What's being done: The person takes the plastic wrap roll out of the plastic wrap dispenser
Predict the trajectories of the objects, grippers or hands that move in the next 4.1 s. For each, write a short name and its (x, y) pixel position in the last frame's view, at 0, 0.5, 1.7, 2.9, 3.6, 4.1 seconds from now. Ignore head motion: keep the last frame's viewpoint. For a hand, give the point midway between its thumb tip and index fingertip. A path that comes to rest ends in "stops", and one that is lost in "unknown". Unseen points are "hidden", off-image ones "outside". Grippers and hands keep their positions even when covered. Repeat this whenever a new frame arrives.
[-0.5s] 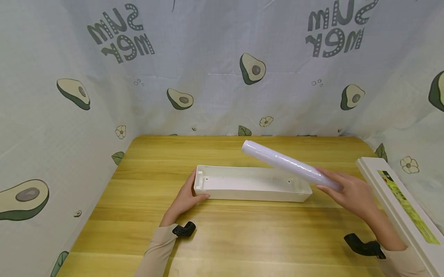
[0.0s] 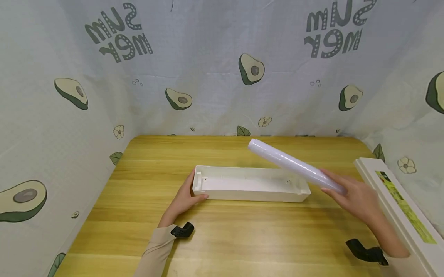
plastic wrap roll: (298, 167) (308, 168) (322, 169) (334, 175) (342, 178) (348, 180)
right hand: (331, 180) (342, 180) (355, 184) (367, 192) (376, 194) (380, 198)

